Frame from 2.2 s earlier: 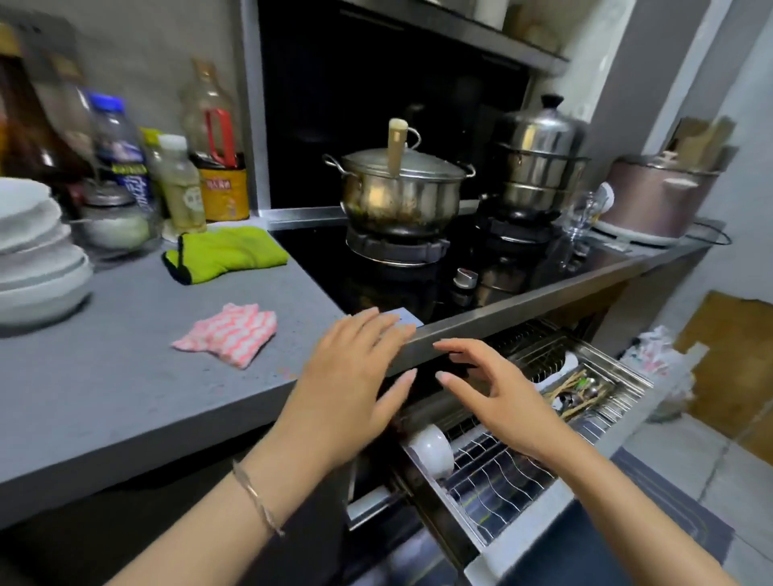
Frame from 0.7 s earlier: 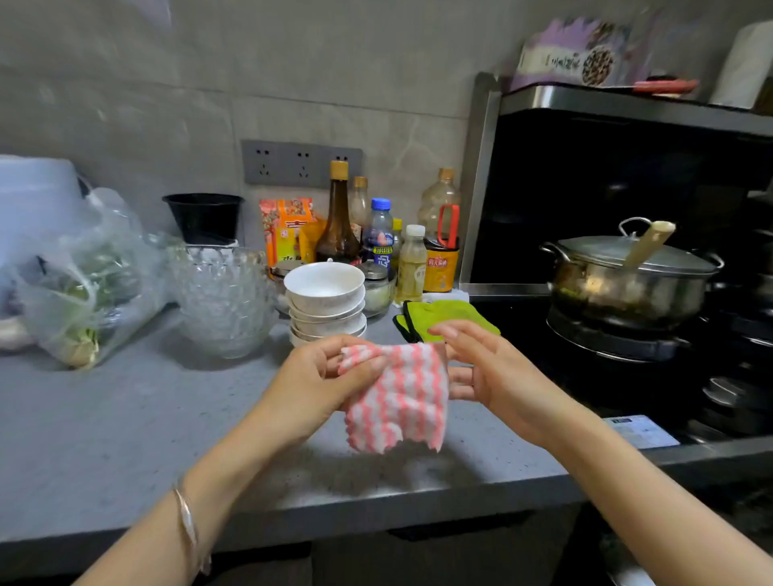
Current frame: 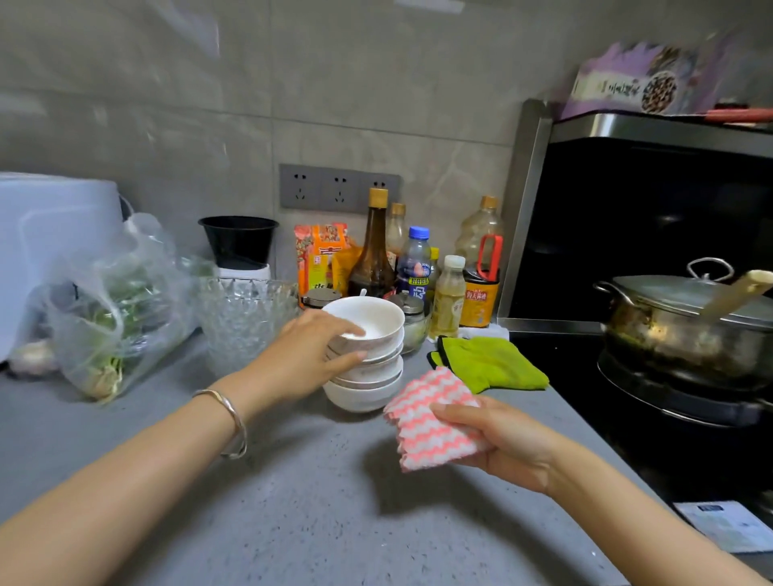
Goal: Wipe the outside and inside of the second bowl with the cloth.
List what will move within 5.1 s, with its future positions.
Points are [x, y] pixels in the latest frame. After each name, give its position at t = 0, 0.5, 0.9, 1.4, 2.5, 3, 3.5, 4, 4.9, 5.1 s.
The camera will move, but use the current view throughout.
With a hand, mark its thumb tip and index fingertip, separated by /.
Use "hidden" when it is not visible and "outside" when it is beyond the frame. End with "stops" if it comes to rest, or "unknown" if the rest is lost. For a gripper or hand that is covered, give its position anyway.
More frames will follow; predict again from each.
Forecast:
pink and white striped cloth: [435, 418] [443, 428] [506, 385] [510, 434] [499, 507] [539, 510] [443, 498] [431, 487] [523, 519] [444, 497]
white bowl with gold-patterned rim: [362, 326] [362, 321] [415, 366] [458, 462] [434, 519] [464, 516] [429, 535] [423, 541] [446, 526] [428, 540]
left hand: [366, 350]/[363, 327] [360, 334]/[366, 323] [424, 353]/[427, 354] [423, 395]/[470, 418] [466, 489]/[444, 493] [465, 466]/[458, 497] [399, 409]/[427, 484] [404, 426]/[420, 488] [443, 421]/[403, 515] [411, 410]/[435, 496]
right hand: [427, 413]/[416, 411] [436, 421]/[429, 420] [528, 347]/[486, 362] [528, 422]/[479, 395] [463, 428]/[441, 454] [488, 403]/[545, 533] [451, 466]/[412, 389] [439, 463]/[407, 385] [513, 415]/[460, 484] [456, 468]/[422, 388]

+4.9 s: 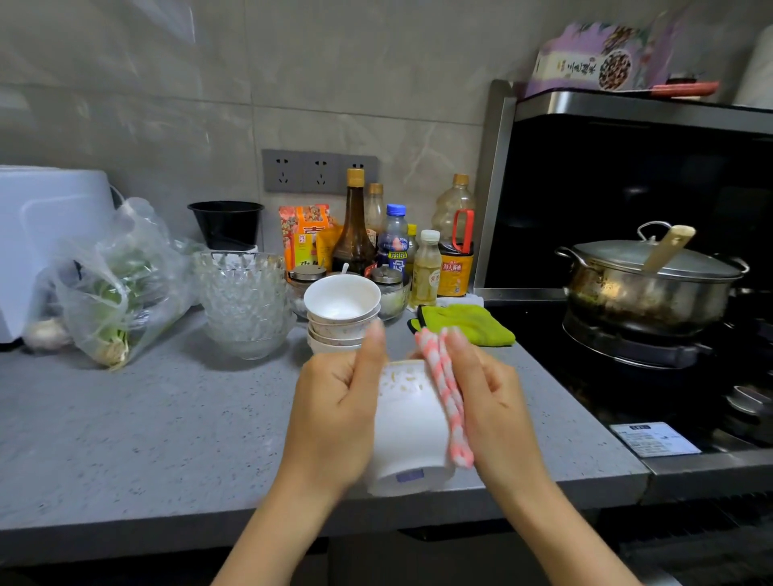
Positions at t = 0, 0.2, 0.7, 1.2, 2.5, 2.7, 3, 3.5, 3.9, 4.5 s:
pink and white striped cloth: [447, 394] [385, 373] [432, 369] [460, 396] [418, 385] [456, 395] [465, 388] [423, 394] [448, 379] [462, 404]
white bowl with gold-patterned rim: [406, 428] [393, 439] [396, 417] [393, 406] [385, 410] [389, 412] [402, 415] [393, 421] [409, 405] [401, 419]
left hand: [386, 325]/[366, 408] [364, 321]/[390, 394] [367, 323]/[371, 394] [329, 330]/[377, 366] [345, 303]/[351, 395] [313, 310]/[345, 393] [337, 312]/[383, 377] [357, 316]/[353, 397] [348, 316]/[368, 396] [369, 339]/[397, 360]
right hand: [444, 326]/[409, 384] [397, 359]/[375, 309] [402, 352]/[380, 315] [446, 312]/[424, 382] [420, 323]/[383, 311] [449, 322]/[402, 353] [457, 316]/[411, 378] [440, 338]/[389, 347] [454, 326]/[417, 305] [440, 318]/[440, 395]

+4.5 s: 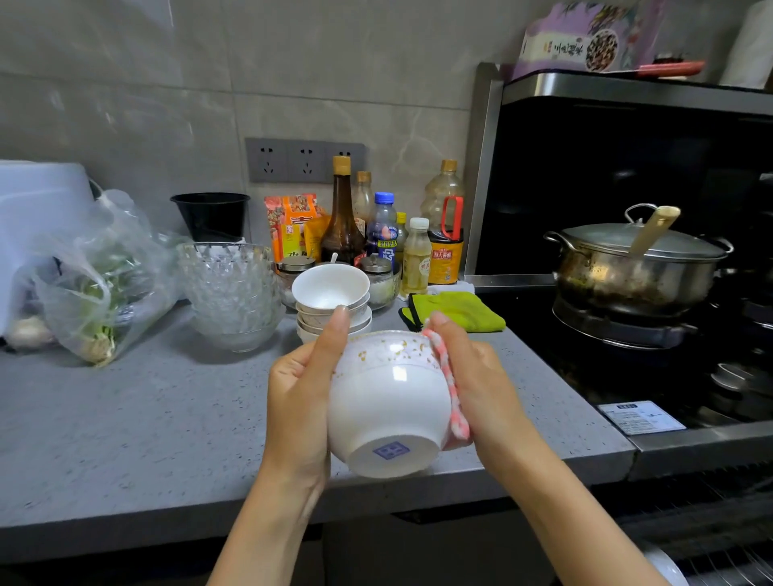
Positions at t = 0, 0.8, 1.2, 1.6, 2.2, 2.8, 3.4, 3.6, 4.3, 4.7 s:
pink and white striped cloth: [449, 387] [378, 362] [422, 381] [447, 382] [457, 385] [422, 432] [398, 445] [409, 445] [405, 448] [387, 463]
white bowl with gold-patterned rim: [388, 404] [374, 411] [376, 397] [383, 392] [401, 398] [402, 399] [399, 392] [394, 404] stops
left hand: [354, 325]/[383, 346] [330, 311]/[367, 380] [308, 312]/[344, 381] [321, 319]/[365, 346] [359, 333]/[418, 396] [386, 376]/[406, 363] [359, 370]/[377, 354] [354, 369]/[371, 354] [372, 375]/[375, 358] [372, 384]/[377, 375]
right hand: [425, 302]/[427, 379] [388, 343]/[367, 304] [433, 320]/[390, 300] [449, 320]/[407, 332] [482, 323]/[450, 407] [386, 374]/[388, 403] [391, 481]/[351, 437] [399, 468]/[367, 438] [395, 462]/[367, 435] [383, 470]/[356, 442]

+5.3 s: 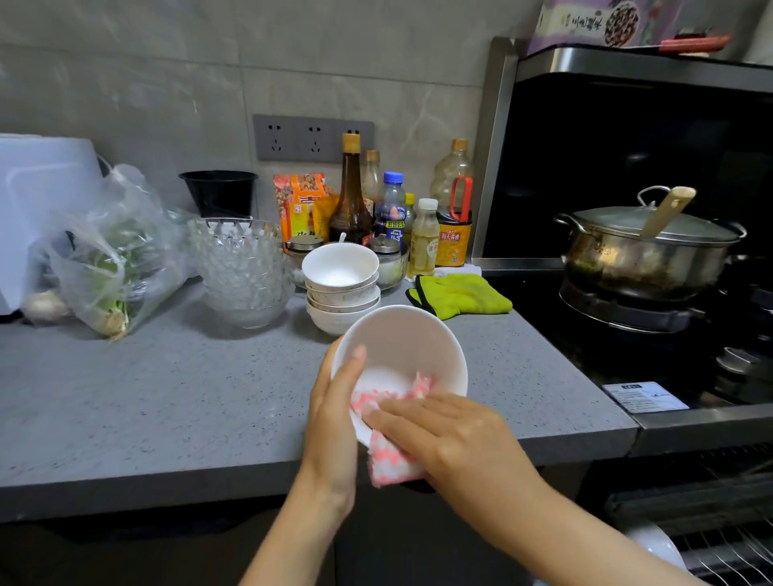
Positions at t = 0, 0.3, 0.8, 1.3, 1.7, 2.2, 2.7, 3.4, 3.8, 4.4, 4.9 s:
pink and white striped cloth: [394, 429] [400, 413] [391, 422] [388, 419] [391, 413] [391, 419] [426, 409] [413, 391] [400, 399] [401, 398] [453, 370]
white bowl with gold-patterned rim: [400, 373] [398, 372] [407, 362] [404, 358] [401, 353] [410, 359] [400, 416] [409, 389] [405, 390] [392, 361] [386, 328]
left hand: [375, 348]/[383, 344] [381, 359]/[378, 329] [398, 358]/[383, 329] [396, 363]/[377, 331] [402, 358]/[381, 320] [388, 351]/[389, 319] [397, 365]/[415, 373] [379, 348]/[409, 347] [367, 347]/[399, 354] [318, 306]/[394, 320] [373, 311]/[407, 308]
right hand: [397, 433]/[369, 409] [398, 416]/[376, 401] [375, 420]/[362, 406] [380, 426]/[359, 415] [386, 419]/[374, 408] [384, 430]/[358, 412] [447, 431]/[405, 397] [376, 491]/[380, 390] [405, 471]/[362, 411] [386, 429]/[386, 418] [413, 335]/[383, 331]

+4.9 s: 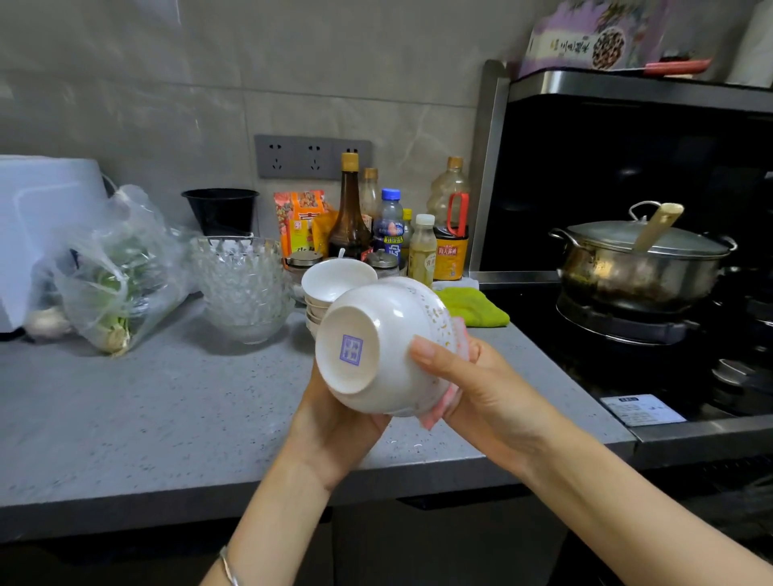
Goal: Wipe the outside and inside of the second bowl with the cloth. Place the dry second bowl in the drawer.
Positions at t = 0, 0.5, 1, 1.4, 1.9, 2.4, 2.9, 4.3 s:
pink and white striped cloth: [449, 387] [443, 390] [425, 385] [433, 375] [464, 374] [520, 409] stops
white bowl with gold-patterned rim: [384, 346] [358, 343] [377, 368] [383, 359] [400, 355] [398, 375] [608, 422] [704, 566]
left hand: [371, 329]/[404, 325] [305, 307]/[339, 307] [329, 319]/[377, 324] [329, 309]/[375, 313] [350, 306]/[391, 309] [361, 328]/[393, 331] [571, 365]/[605, 377] outside/[654, 557]
right hand: [409, 353]/[381, 348] [434, 352]/[409, 356] [386, 366]/[375, 307] [399, 342]/[391, 285] [439, 307]/[426, 265] [477, 335]/[454, 321] [648, 391]/[588, 379] [694, 539]/[690, 531]

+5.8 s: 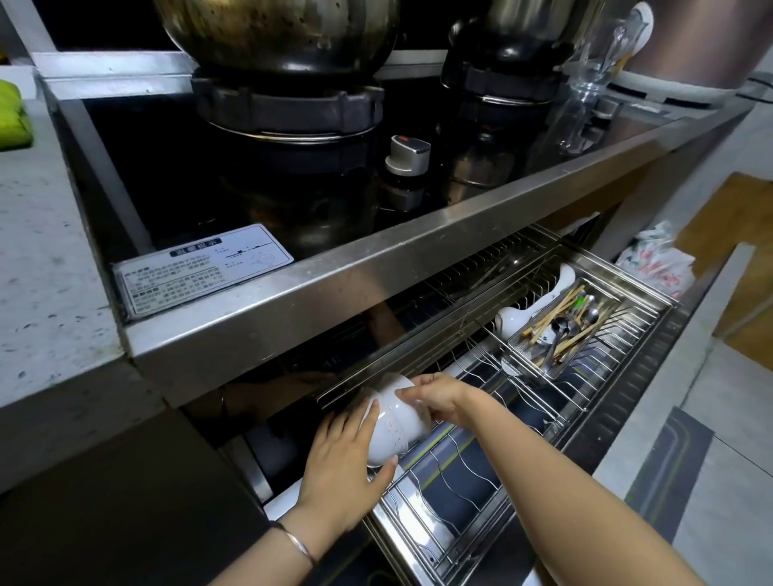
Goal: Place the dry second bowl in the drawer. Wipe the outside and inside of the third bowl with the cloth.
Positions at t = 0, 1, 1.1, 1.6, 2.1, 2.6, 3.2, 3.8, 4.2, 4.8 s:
white bowl with gold-patterned rim: [401, 411] [341, 464] stops
right hand: [391, 395]/[403, 394] outside unknown

